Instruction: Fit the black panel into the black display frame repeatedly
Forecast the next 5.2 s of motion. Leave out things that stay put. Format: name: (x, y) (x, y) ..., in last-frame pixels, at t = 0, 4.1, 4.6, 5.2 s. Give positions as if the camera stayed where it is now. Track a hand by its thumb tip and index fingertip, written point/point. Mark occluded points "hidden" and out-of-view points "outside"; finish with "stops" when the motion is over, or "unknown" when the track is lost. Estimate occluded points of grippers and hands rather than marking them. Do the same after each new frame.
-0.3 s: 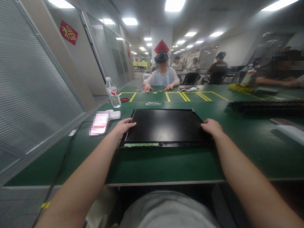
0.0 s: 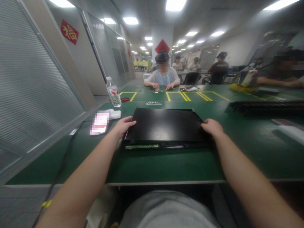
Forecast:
black rectangular panel: (166, 124) hidden hidden (168, 111)
left hand: (138, 123)/(136, 118) (132, 127)/(135, 121) (131, 116)/(132, 115) (131, 114)/(129, 111)

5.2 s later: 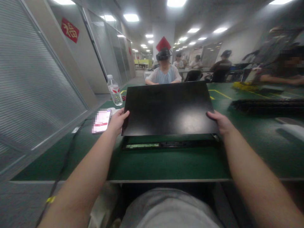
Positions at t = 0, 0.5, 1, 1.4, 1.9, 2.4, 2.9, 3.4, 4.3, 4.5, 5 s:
black rectangular panel: (169, 110) (170, 111) (169, 115) (169, 115) (168, 117) stops
left hand: (132, 112)/(130, 109) (135, 113)/(130, 109) (138, 118)/(133, 113) (140, 120)/(133, 114) (140, 121)/(133, 113) (140, 122)/(133, 115) stops
right hand: (205, 114)/(204, 108) (202, 117)/(201, 113) (201, 118)/(201, 118) (201, 118)/(200, 118) (200, 119)/(200, 116) stops

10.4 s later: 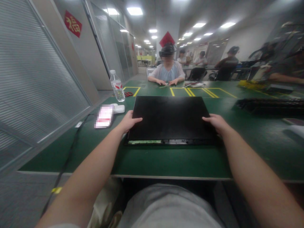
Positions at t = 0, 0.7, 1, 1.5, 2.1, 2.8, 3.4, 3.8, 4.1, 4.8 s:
black rectangular panel: (171, 117) (171, 117) (171, 117) (171, 117) (171, 117) (165, 115) (167, 118) stops
left hand: (143, 119)/(137, 113) (143, 120)/(137, 113) (143, 120)/(137, 113) (143, 120)/(137, 113) (143, 119)/(138, 112) (131, 113)/(133, 106) (137, 116)/(135, 109) (139, 118)/(136, 112) (140, 118)/(136, 112) (141, 120)/(137, 113)
right hand: (201, 120)/(201, 117) (201, 120)/(202, 117) (201, 119)/(202, 117) (201, 120)/(201, 117) (203, 118)/(204, 112) (207, 112)/(206, 109) (206, 112)/(207, 112) (207, 112)/(207, 113) (206, 113)/(206, 113) (206, 114)/(206, 116)

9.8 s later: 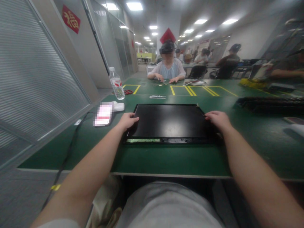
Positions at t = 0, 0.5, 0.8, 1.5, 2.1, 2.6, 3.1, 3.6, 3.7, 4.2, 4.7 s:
left hand: (142, 119)/(139, 117) (141, 120)/(138, 119) (140, 120)/(138, 119) (139, 120)/(138, 117) (143, 126)/(139, 115) (149, 136)/(153, 123) (151, 137)/(156, 132) (150, 138)/(157, 134) stops

